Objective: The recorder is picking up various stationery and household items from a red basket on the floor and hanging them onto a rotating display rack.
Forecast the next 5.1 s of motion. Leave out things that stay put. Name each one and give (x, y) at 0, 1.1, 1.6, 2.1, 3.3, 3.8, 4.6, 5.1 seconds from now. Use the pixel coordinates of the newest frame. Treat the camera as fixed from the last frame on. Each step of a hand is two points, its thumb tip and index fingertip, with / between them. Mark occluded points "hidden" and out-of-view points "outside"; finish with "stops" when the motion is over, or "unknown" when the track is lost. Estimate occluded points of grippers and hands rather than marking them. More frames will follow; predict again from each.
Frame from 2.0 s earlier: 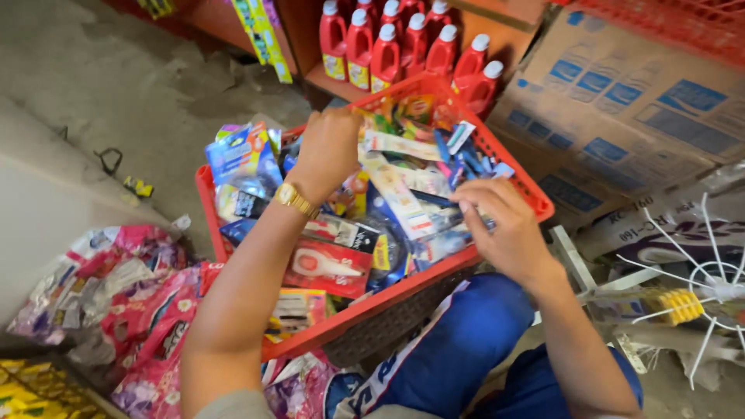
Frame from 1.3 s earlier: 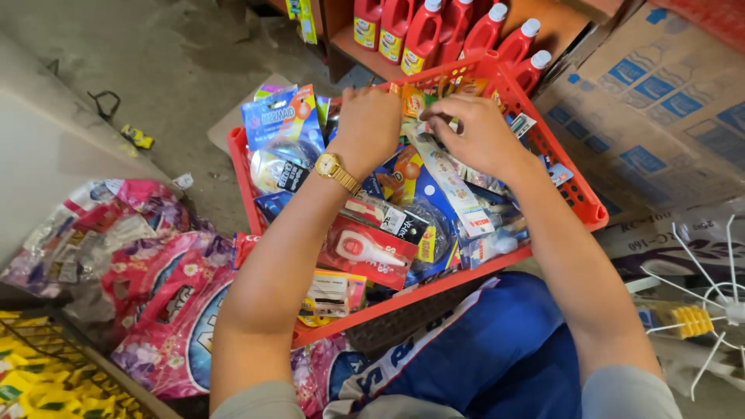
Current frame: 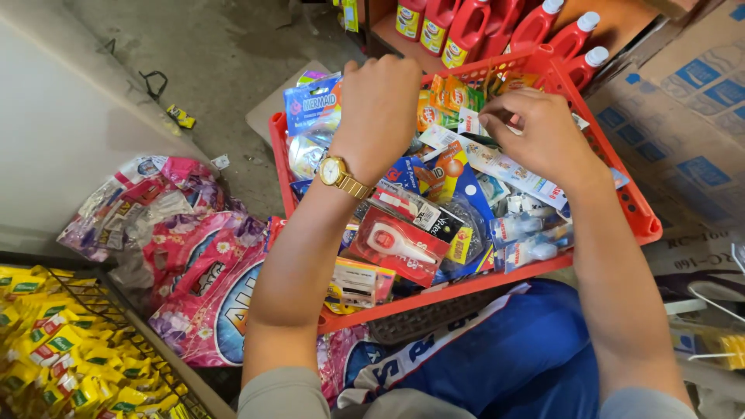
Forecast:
blue steel scourer pack: (317, 122) (425, 129) (512, 110) (530, 103) stops
stationery pack with green and purple header: (312, 79) (312, 79) (348, 120) (459, 93) (630, 74) outside hidden hidden
long white toothbrush pack: (495, 165) (532, 172) (532, 172) (532, 172) hidden hidden hidden hidden
left hand: (396, 98)/(403, 95) (438, 83)/(448, 71) (332, 78)/(338, 70) (414, 71)/(442, 58) (585, 57)/(591, 44) outside unknown
right hand: (485, 122)/(487, 115) (480, 130)/(477, 100) (560, 83)/(583, 46) (508, 107)/(518, 69) (594, 113)/(602, 85) outside unknown

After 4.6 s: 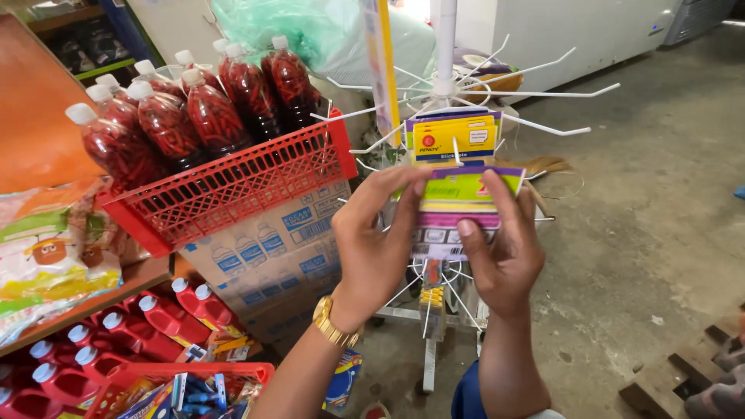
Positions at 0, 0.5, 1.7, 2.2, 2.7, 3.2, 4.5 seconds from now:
stationery pack with green and purple header: (463, 212) (457, 202) (451, 169) (441, 169) hidden hidden hidden
left hand: (416, 188)/(421, 168) (422, 174)/(425, 157) (428, 203)/(420, 161) (399, 234)/(397, 183) (244, 386)/(243, 338) outside outside
right hand: (464, 220)/(488, 177) (467, 205)/(491, 163) (459, 200)/(473, 160) (461, 211)/(478, 170) (409, 289)/(404, 272) outside outside

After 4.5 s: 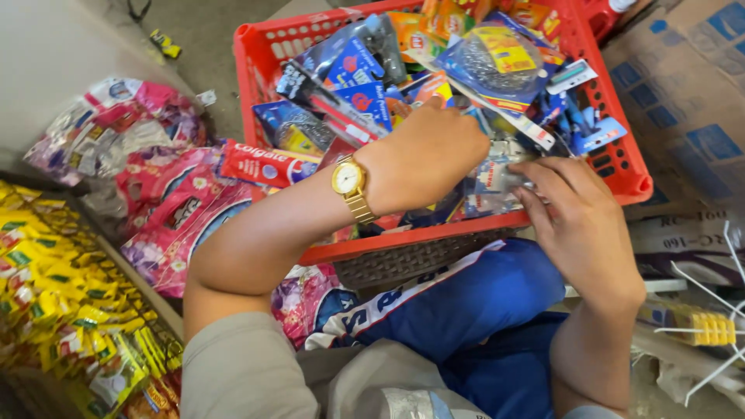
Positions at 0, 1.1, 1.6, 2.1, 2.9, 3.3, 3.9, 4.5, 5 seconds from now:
sticky note pack with yellow header: hidden (368, 202) (496, 178) (591, 198) outside hidden hidden outside outside
left hand: (451, 165)/(451, 160) (359, 178)/(361, 163) (424, 166)/(415, 135) (507, 206)/(516, 175) outside unknown
right hand: (516, 197)/(518, 170) (439, 223)/(443, 186) (524, 192)/(525, 179) (621, 192)/(622, 174) outside outside unknown

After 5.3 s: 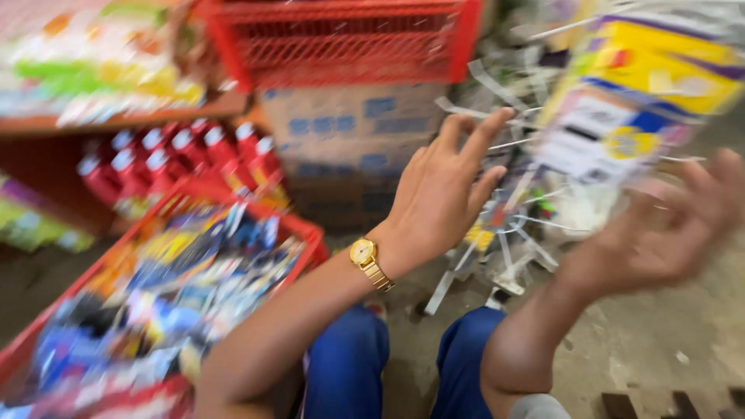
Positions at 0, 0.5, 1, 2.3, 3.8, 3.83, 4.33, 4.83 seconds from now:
pink sticky note pack with white header: outside outside outside (175, 409) (646, 125) (646, 126) (646, 120) (642, 114)
left hand: (499, 173)/(504, 106) (225, 359)/(222, 323) outside outside (594, 139)/(629, 85) (596, 136)/(630, 82) (606, 128)/(641, 68) (593, 129)/(628, 71)
right hand: (634, 171)/(668, 151) (407, 252)/(395, 236) outside (206, 393)/(203, 386) (629, 142)/(715, 90) (629, 141)/(714, 88) (638, 132)/(727, 81) (651, 121)/(741, 77)

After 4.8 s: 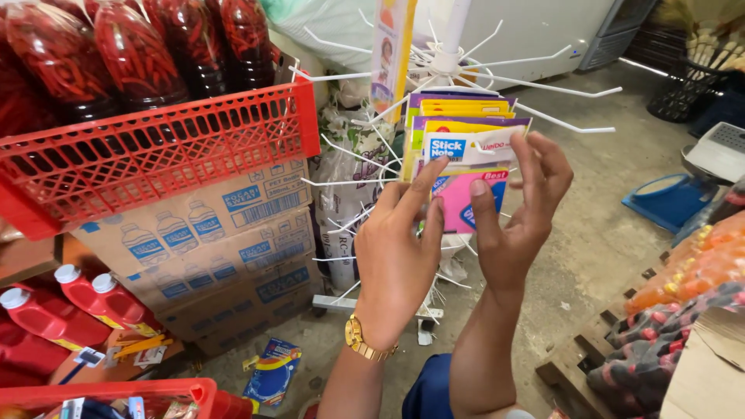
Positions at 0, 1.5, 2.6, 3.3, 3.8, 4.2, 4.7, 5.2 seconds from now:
left hand: (440, 203)/(445, 156) (310, 360)/(286, 346) outside outside outside outside outside outside

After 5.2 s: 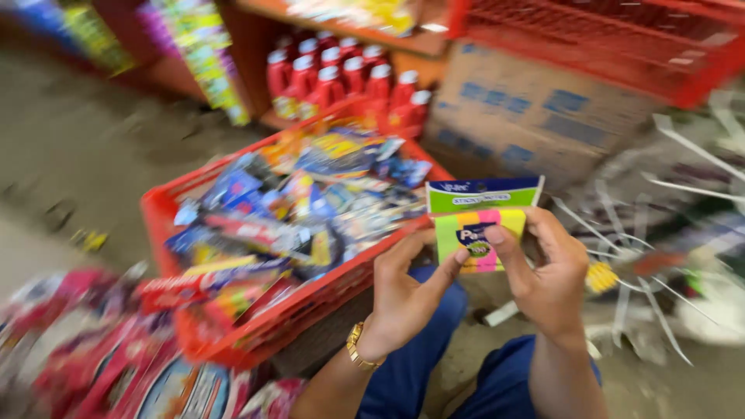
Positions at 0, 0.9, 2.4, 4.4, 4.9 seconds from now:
neon striped Paste sticky note pack: (481, 227) outside outside hidden hidden
red correction tape pack: (270, 297) (270, 297) (270, 297) (270, 297) (254, 322)
left hand: (465, 255)/(455, 238) outside outside (416, 282)/(409, 249) (199, 323)/(195, 309)
right hand: (493, 233)/(499, 218) outside outside (463, 248)/(465, 235) (263, 322)/(247, 307)

